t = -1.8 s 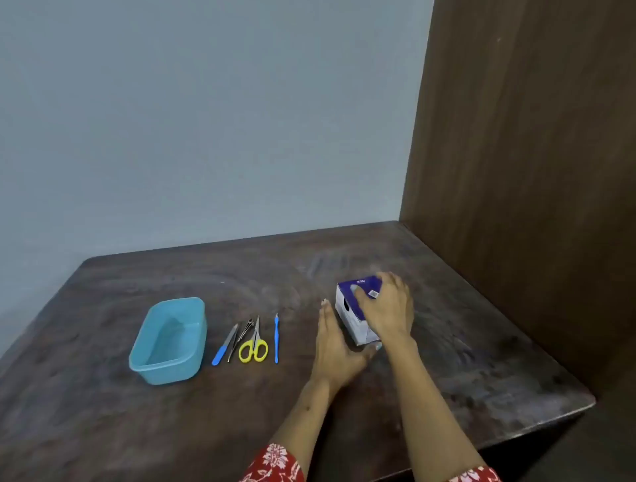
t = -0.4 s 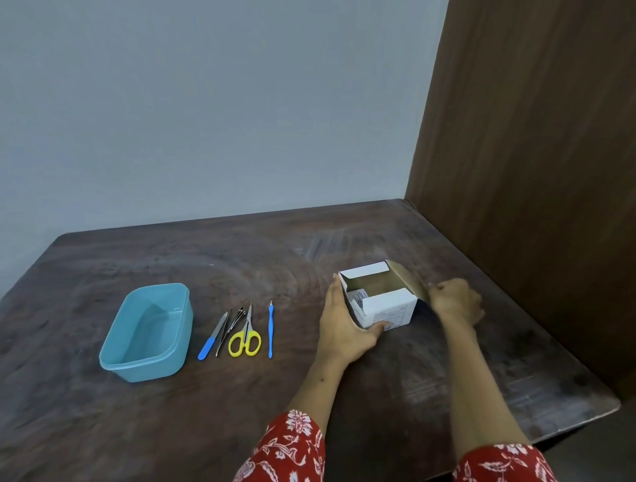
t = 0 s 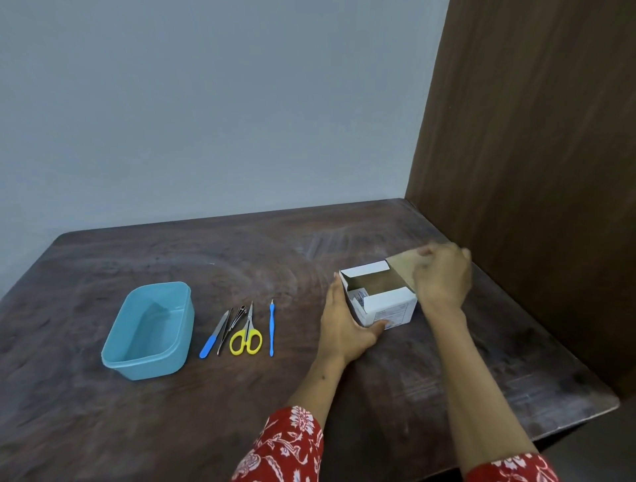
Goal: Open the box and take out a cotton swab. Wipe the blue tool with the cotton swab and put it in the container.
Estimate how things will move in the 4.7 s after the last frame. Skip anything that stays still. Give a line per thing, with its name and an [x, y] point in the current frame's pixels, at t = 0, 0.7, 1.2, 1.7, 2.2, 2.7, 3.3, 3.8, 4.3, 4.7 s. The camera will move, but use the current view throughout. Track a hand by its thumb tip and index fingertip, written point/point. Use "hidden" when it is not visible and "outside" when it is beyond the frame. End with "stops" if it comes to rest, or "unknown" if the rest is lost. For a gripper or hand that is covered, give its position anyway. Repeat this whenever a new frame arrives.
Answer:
purple and white cardboard box: [379, 296] [373, 297] [372, 297] [377, 299] [379, 298] [379, 296] [376, 294] [366, 293] [370, 304] [370, 304]
small white cotton swab pad: hidden hidden hidden [382, 274] [376, 271] [483, 269] [395, 250] [370, 270] [341, 263] [300, 285]
left hand: [390, 325]/[342, 272] [390, 323]/[342, 275] [390, 322]/[342, 275] [389, 324]/[348, 275] [390, 325]/[351, 276] [390, 325]/[345, 274] [392, 324]/[354, 277] [393, 323]/[356, 275] [350, 331]/[304, 277] [279, 379]/[249, 318]
right hand: [434, 262]/[422, 252] [378, 302]/[385, 288] [382, 286]/[380, 281] [380, 264]/[379, 261] [367, 267]/[372, 264] [488, 267]/[488, 260] [397, 250]/[394, 249] [360, 283]/[365, 269] [346, 267]/[346, 262] [308, 285]/[301, 278]

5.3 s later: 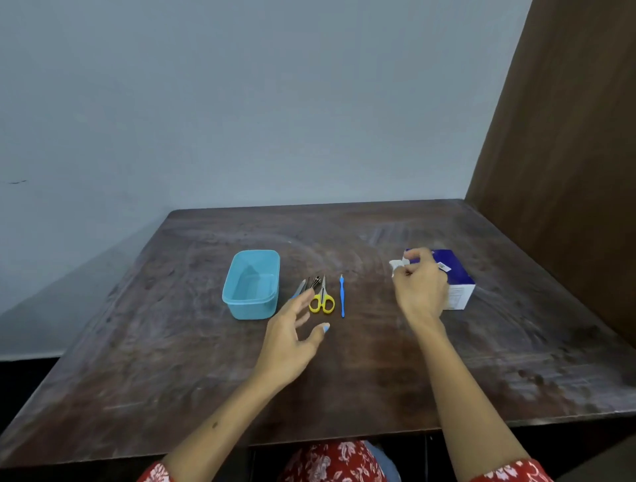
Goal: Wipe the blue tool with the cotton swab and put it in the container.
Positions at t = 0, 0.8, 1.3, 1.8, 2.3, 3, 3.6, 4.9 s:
small white cotton swab pad: [399, 266] [356, 275] [330, 280] [327, 278] [320, 283] [319, 281] [322, 280] [332, 279]
slim blue cuticle tool: [342, 296] [338, 274] [324, 281] [322, 280] [323, 277] [323, 279] [324, 279] [327, 287]
left hand: [325, 326]/[314, 287] [323, 297]/[326, 279] [325, 301]/[326, 283] [321, 296]/[321, 280] [317, 298]/[322, 279] [312, 298]/[317, 282] [316, 299]/[318, 281] [314, 307]/[322, 283]
right hand: [407, 268]/[406, 258] [339, 280]/[336, 282] [327, 286]/[326, 278] [328, 285]/[332, 272] [327, 287]/[326, 276] [322, 284]/[321, 279] [326, 283]/[327, 276] [332, 283]/[335, 276]

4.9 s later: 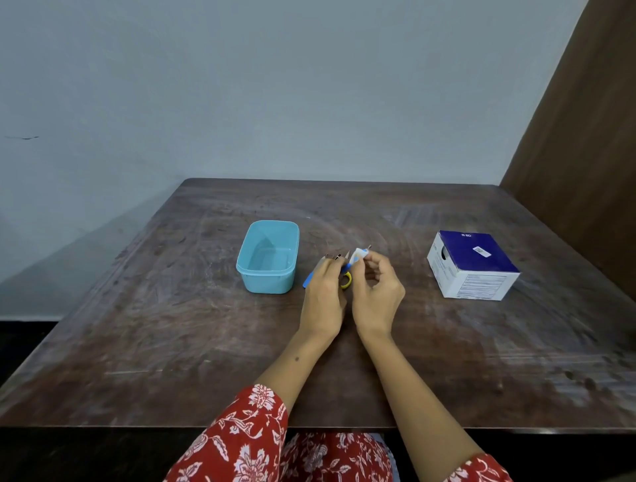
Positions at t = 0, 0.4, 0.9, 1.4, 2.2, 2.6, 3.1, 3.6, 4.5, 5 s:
small white cotton swab pad: [358, 255] [369, 254] [350, 259] [352, 256] [345, 262] [347, 261] [353, 256] [349, 260] [354, 256] [346, 256]
slim blue cuticle tool: [351, 263] [355, 266] [354, 256] [356, 255] [351, 256] [353, 255] [354, 254] [355, 254] [355, 254] [343, 253]
left hand: [335, 285]/[345, 259] [338, 284]/[348, 259] [339, 278]/[348, 266] [343, 277]/[351, 264] [340, 273]/[347, 262] [341, 274]/[348, 264] [339, 275]/[348, 268] [342, 274]/[351, 264] [343, 278]/[352, 265] [340, 255]/[340, 247]
right hand: [358, 260]/[362, 253] [370, 257]/[371, 250] [352, 263]/[355, 254] [356, 260]/[358, 253] [347, 261]/[346, 256] [350, 260]/[349, 255] [356, 259]/[356, 250] [351, 261]/[356, 247] [354, 260]/[356, 253] [344, 264]/[348, 257]

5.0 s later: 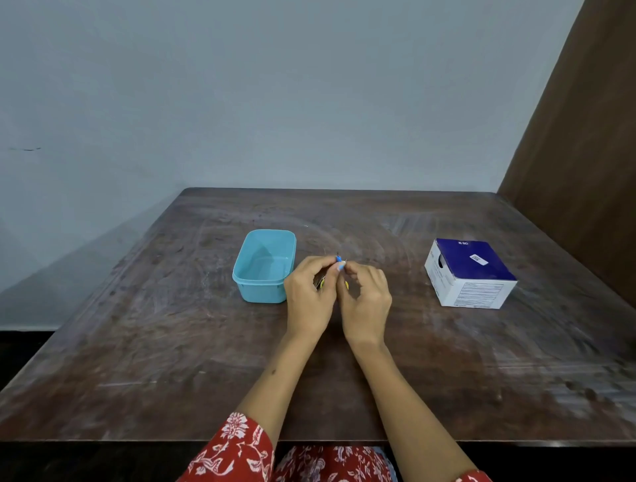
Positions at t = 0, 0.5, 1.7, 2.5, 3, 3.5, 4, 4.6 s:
small white cotton swab pad: [342, 264] [335, 270] hidden [328, 276] [343, 267] [342, 271] [343, 271] [357, 265]
slim blue cuticle tool: [339, 261] [331, 257] [325, 268] [324, 268] [334, 267] [344, 270] [344, 270] [344, 275]
left hand: [336, 264]/[336, 256] [322, 248]/[328, 243] [321, 271]/[323, 264] [322, 274]/[325, 265] [326, 277]/[330, 263] [326, 285]/[338, 274] [324, 291]/[335, 274] [326, 293]/[336, 273]
right hand: [340, 272]/[344, 265] [333, 279]/[337, 272] [330, 290]/[334, 291] [328, 287]/[331, 291] [348, 276]/[346, 262] [345, 271]/[345, 265] [346, 271]/[346, 267] [357, 269]/[359, 263]

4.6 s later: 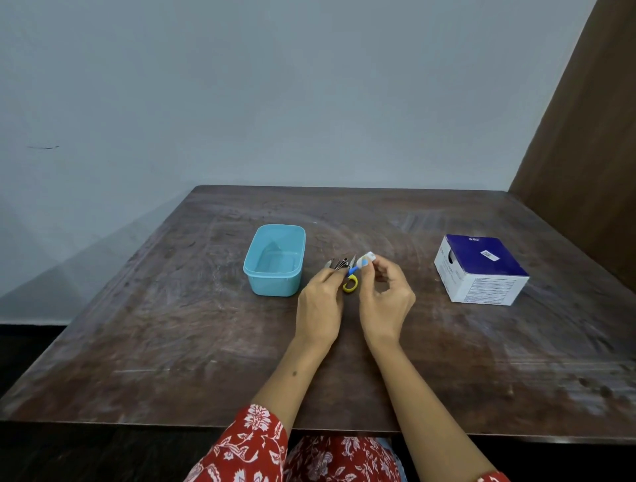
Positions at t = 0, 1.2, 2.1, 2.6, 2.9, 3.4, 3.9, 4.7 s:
small white cotton swab pad: [367, 258] [352, 264] [371, 259] [354, 264] [353, 264] [345, 270] [354, 264] [349, 267]
slim blue cuticle tool: [354, 269] [352, 266] [356, 268] [359, 256] [358, 257] [350, 256] [357, 257] [352, 258]
left hand: [335, 287]/[345, 267] [333, 292]/[341, 270] [339, 285]/[342, 266] [341, 283]/[348, 269] [340, 288]/[349, 278] stops
right hand: [367, 263]/[368, 257] [354, 263]/[356, 261] [369, 262]/[373, 257] [352, 267]/[355, 262] [353, 266]/[355, 261] [344, 274]/[346, 266] [353, 268]/[354, 260] [349, 270]/[349, 263]

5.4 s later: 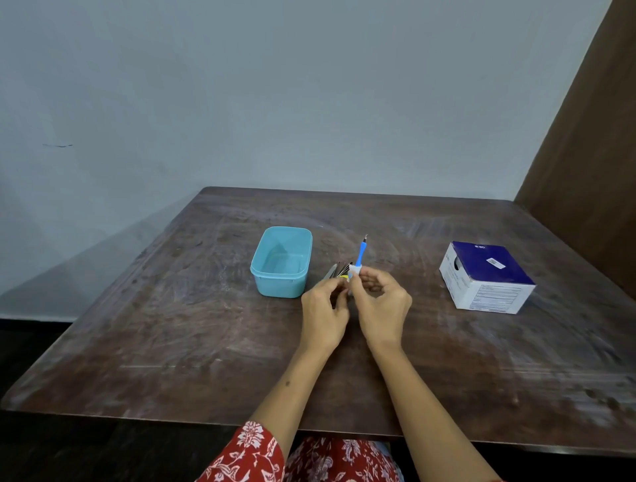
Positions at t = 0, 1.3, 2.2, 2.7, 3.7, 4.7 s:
small white cotton swab pad: [354, 270] hidden hidden [354, 285] [361, 269] [361, 274]
slim blue cuticle tool: [358, 262] [342, 277] [344, 274] [339, 272] [350, 269] [351, 270]
left hand: [340, 292]/[348, 281] [335, 272]/[336, 265] [337, 277]/[340, 268] [334, 273]/[336, 263] [340, 278]/[346, 265] [336, 285]/[346, 266]
right hand: [354, 274]/[356, 265] [345, 295]/[348, 292] [346, 291]/[352, 300] [357, 289]/[352, 283] [362, 270]/[366, 262] [361, 273]/[377, 256]

